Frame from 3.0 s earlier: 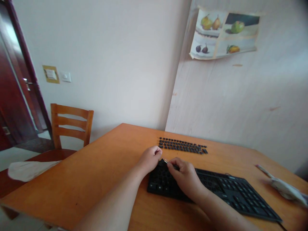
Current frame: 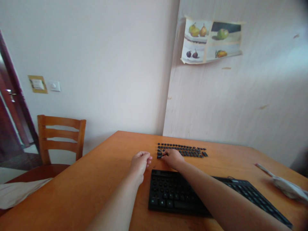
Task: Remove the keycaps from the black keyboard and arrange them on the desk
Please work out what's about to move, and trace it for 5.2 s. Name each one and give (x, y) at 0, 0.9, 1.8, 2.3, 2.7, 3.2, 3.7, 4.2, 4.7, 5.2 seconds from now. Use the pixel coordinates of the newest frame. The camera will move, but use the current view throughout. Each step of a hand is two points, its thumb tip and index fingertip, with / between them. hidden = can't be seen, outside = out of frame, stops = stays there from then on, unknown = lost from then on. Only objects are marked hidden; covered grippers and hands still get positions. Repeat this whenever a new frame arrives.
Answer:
wire keycap puller: (167, 155) (167, 155) (183, 150) (176, 153) (170, 153) (171, 152) (178, 153) (177, 174) (173, 185) (168, 185)
left hand: (150, 154)/(150, 156) (151, 155)/(150, 156) (152, 155)/(151, 157) (152, 156)/(152, 158) (153, 156)/(153, 158) (153, 156)/(153, 158) (153, 156)/(153, 158) (155, 158)/(155, 160) (156, 158)/(156, 160) (158, 159)/(159, 162)
right hand: (164, 158)/(163, 157) (163, 158)/(163, 158) (181, 144)/(177, 151) (171, 153)/(171, 154) (166, 154)/(166, 155) (167, 152)/(167, 152) (174, 154)/(174, 153) (175, 182)/(171, 179) (173, 190)/(165, 192) (168, 191)/(163, 194)

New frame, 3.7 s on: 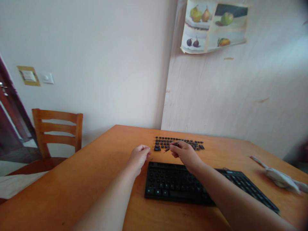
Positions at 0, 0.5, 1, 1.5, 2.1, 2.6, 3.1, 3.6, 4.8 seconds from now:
wire keycap puller: (175, 146) (173, 165) (168, 175) (164, 175) (171, 171) (175, 165) (180, 157) (180, 163) (170, 149)
small black keycap: hidden hidden hidden hidden hidden (164, 175) (167, 158) (167, 158) (165, 149)
left hand: (150, 149)/(150, 151) (152, 150)/(152, 152) (153, 150)/(153, 152) (155, 152)/(155, 154) (158, 156)/(158, 159) (159, 157)/(160, 159) (170, 160)/(169, 157) (168, 161)/(167, 154) (151, 150)/(151, 149)
right hand: (170, 146)/(171, 146) (170, 173)/(166, 170) (168, 180)/(160, 182) (164, 182)/(158, 184) (162, 174)/(165, 180) (168, 163)/(171, 170) (174, 154)/(175, 160) (173, 158)/(169, 155) (167, 150)/(166, 149)

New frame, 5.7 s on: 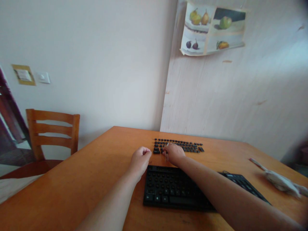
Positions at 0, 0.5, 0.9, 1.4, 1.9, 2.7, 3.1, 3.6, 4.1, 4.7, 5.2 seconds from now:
wire keycap puller: (167, 152) (183, 147) (184, 166) (175, 177) (170, 180) (184, 171) (188, 165) (184, 171) (187, 158) (173, 152) (171, 152)
small black keycap: hidden hidden hidden hidden hidden (169, 178) (174, 168) (171, 164) (177, 155) (167, 151) (166, 152)
left hand: (151, 153)/(151, 154) (151, 153)/(151, 154) (153, 154)/(153, 155) (155, 155)/(155, 156) (158, 156)/(158, 158) (163, 162)/(164, 162) (174, 166)/(174, 163) (172, 165)/(171, 159) (159, 153)/(158, 152) (151, 153)/(151, 154) (152, 153)/(152, 154)
right hand: (165, 152)/(165, 153) (174, 147)/(172, 149) (173, 169)/(177, 174) (166, 179)/(169, 185) (164, 182)/(166, 188) (176, 167)/(178, 175) (180, 162)/(180, 168) (176, 168)/(173, 162) (181, 157)/(179, 155) (170, 152)/(169, 151) (168, 152)/(168, 152)

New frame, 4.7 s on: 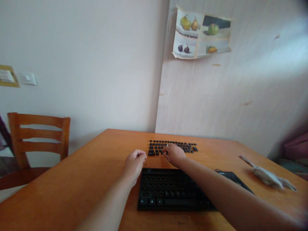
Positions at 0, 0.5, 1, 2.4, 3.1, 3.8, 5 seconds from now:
wire keycap puller: (167, 153) (166, 154) (165, 153) (164, 153) (156, 158) (167, 147) (180, 175)
right hand: (165, 153)/(164, 153) (163, 154)/(163, 154) (163, 154)/(163, 154) (162, 154)/(162, 153) (155, 160)/(151, 157) (163, 149)/(161, 148) (172, 178)/(175, 184)

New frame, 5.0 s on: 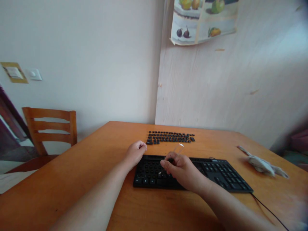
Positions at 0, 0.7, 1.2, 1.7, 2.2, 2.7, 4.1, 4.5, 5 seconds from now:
wire keycap puller: (170, 160) (163, 166) (166, 164) (175, 156) (174, 153) (174, 156) (167, 142) (165, 143) (167, 139)
small black keycap: hidden hidden hidden (162, 165) (162, 156) (160, 153) (162, 142) stops
left hand: (146, 147)/(146, 149) (150, 150)/(150, 152) (152, 151)/(152, 154) (154, 151)/(154, 154) (164, 157)/(164, 155) (163, 156)/(161, 150) (147, 142)/(145, 143) stops
right hand: (162, 162)/(166, 168) (158, 169)/(161, 173) (158, 165)/(162, 172) (167, 154)/(170, 162) (168, 152)/(166, 156) (168, 155)/(164, 150) (164, 143)/(164, 143) (163, 143)/(163, 143) (164, 140)/(164, 140)

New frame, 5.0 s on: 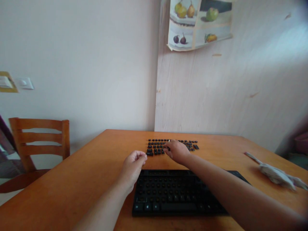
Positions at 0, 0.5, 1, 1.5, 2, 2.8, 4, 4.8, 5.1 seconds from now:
wire keycap puller: (169, 148) (180, 165) (178, 182) (175, 188) (186, 176) (184, 180) (173, 152) (171, 152) (173, 149)
small black keycap: hidden hidden hidden hidden (169, 183) (167, 173) (167, 152) stops
left hand: (148, 156)/(146, 157) (150, 158)/(149, 159) (154, 161)/(154, 162) (157, 165)/(157, 165) (159, 167)/(159, 167) (169, 176)/(168, 166) (151, 156)/(150, 157) stops
right hand: (166, 150)/(166, 149) (170, 169)/(174, 171) (169, 186)/(174, 192) (168, 190)/(172, 196) (176, 172)/(180, 181) (176, 176)/(169, 170) (170, 153)/(170, 152) (169, 153)/(168, 152) (168, 149)/(168, 149)

